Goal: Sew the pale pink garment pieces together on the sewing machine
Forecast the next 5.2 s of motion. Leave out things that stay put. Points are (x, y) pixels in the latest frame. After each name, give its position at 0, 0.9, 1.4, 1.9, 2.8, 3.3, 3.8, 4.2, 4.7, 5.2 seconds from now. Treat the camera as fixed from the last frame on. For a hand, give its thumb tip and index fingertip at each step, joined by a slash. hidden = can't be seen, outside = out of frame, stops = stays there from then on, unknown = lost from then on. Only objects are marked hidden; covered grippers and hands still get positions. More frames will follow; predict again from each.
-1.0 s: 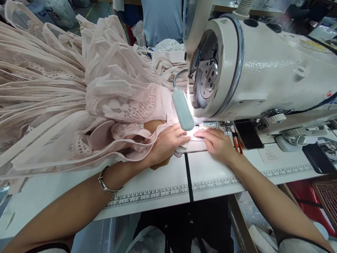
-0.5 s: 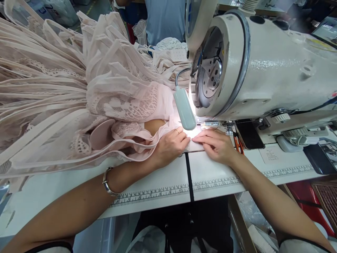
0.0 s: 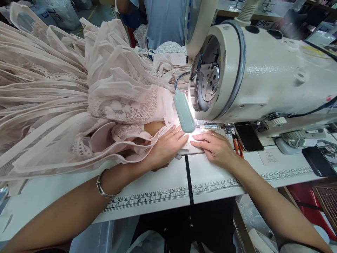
pale pink lace bra: (138, 139) (139, 138) (136, 140) (135, 133) (135, 130) (136, 131) (136, 130) (136, 130) (134, 115) (134, 115)
small pink fastener tab: (194, 143) (193, 137) (192, 134) hidden hidden hidden hidden hidden hidden hidden
left hand: (181, 140)/(185, 141) (183, 132)/(185, 136) (179, 136)/(179, 145) unknown
right hand: (203, 142)/(191, 145) (206, 142)/(189, 136) (205, 139)/(192, 134) (205, 136)/(196, 136) (206, 138)/(192, 133) (199, 139)/(192, 133) (201, 138)/(193, 131) (202, 137)/(193, 132) (205, 141)/(198, 136) (272, 162)/(274, 158)

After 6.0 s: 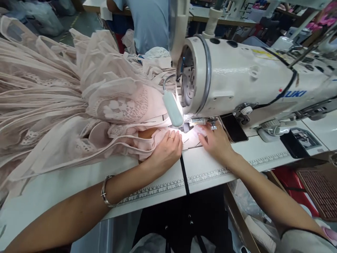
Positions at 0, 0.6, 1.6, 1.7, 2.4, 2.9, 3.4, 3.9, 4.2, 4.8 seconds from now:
pale pink lace bra: (134, 146) (132, 142) (135, 145) (134, 144) (134, 143) (133, 142) (131, 141) stops
small pink fastener tab: (199, 133) (189, 130) (187, 139) (187, 139) (191, 140) (191, 139) (190, 138) (186, 132) (188, 132) (187, 136)
left hand: (175, 143)/(180, 135) (171, 136)/(178, 132) (177, 143)/(181, 144) (179, 144)/(182, 145) (181, 141)/(184, 139) (180, 139)/(184, 137) (178, 138)/(184, 135) (174, 132)/(173, 137) (176, 135)/(178, 134) (178, 136)/(176, 141)
right hand: (199, 133)/(197, 128) (189, 132)/(189, 135) (190, 138)/(182, 135) (192, 137)/(181, 133) (193, 135)/(182, 131) (191, 133)/(183, 133) (193, 134)/(184, 135) (197, 136)/(183, 135) (197, 133)/(185, 134) (197, 134)/(187, 137)

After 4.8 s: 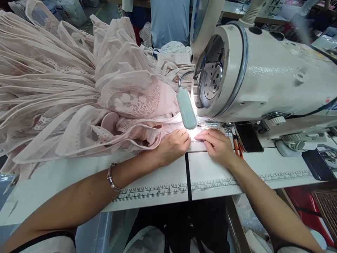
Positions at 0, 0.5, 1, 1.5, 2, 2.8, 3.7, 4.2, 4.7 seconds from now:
pale pink lace bra: (138, 135) (138, 135) (137, 133) (137, 130) (136, 129) (136, 125) stops
small pink fastener tab: (196, 139) (194, 140) (193, 140) (192, 134) (190, 131) hidden hidden hidden hidden
left hand: (187, 138)/(183, 143) (179, 141)/(185, 143) (180, 138)/(186, 142) (186, 129)/(189, 136) (186, 127)/(189, 129) (180, 128)/(181, 127) (182, 126)/(180, 129) stops
right hand: (207, 138)/(196, 140) (203, 142)/(192, 146) (205, 141)/(191, 141) (205, 140)/(190, 135) (207, 140)/(190, 132) (205, 136)/(195, 136) (206, 137)/(193, 131) stops

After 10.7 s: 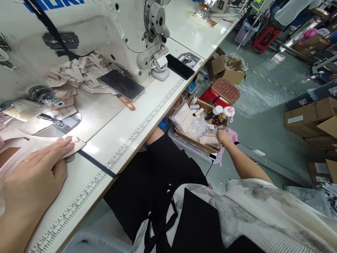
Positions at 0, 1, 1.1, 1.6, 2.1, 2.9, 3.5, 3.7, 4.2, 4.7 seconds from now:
pale pink lace bra: (18, 149) outside outside outside outside outside outside outside outside outside
small pink fastener tab: hidden (96, 124) (96, 124) (79, 129) (73, 131) (73, 133) (81, 129) (82, 129) (80, 128) (79, 128)
left hand: (61, 158)/(73, 141) (73, 151)/(80, 138) (72, 152)/(78, 136) (58, 151)/(71, 139) (70, 152)/(76, 136) (63, 147)/(77, 142) (61, 143)/(73, 132) (60, 143)/(71, 131) (59, 143)/(73, 133) (55, 143)/(71, 131)
right hand: (211, 134)/(213, 131) (83, 111)/(83, 115) (83, 116)/(84, 114) (78, 126)/(82, 128) (67, 126)/(75, 128) (74, 128)/(70, 134) (92, 118)/(73, 127) (91, 119)/(73, 127) (87, 122)/(78, 129) (87, 121)/(81, 129)

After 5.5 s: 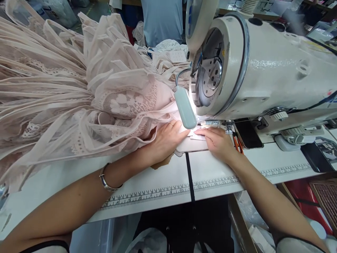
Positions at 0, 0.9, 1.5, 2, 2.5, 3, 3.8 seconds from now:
pale pink lace bra: (132, 130) (132, 131) (131, 131) (131, 128) (133, 124) (133, 121) (134, 111)
left hand: (182, 134)/(184, 135) (183, 139)/(184, 143) (175, 141)/(186, 143) (184, 140)/(188, 140) (186, 137)/(188, 132) (185, 132)/(185, 125) (186, 131)/(187, 125)
right hand: (207, 133)/(195, 133) (203, 140)/(192, 144) (203, 141)/(191, 143) (205, 138)/(191, 138) (204, 138)/(189, 132) (205, 135)/(193, 131) (206, 137)/(192, 131)

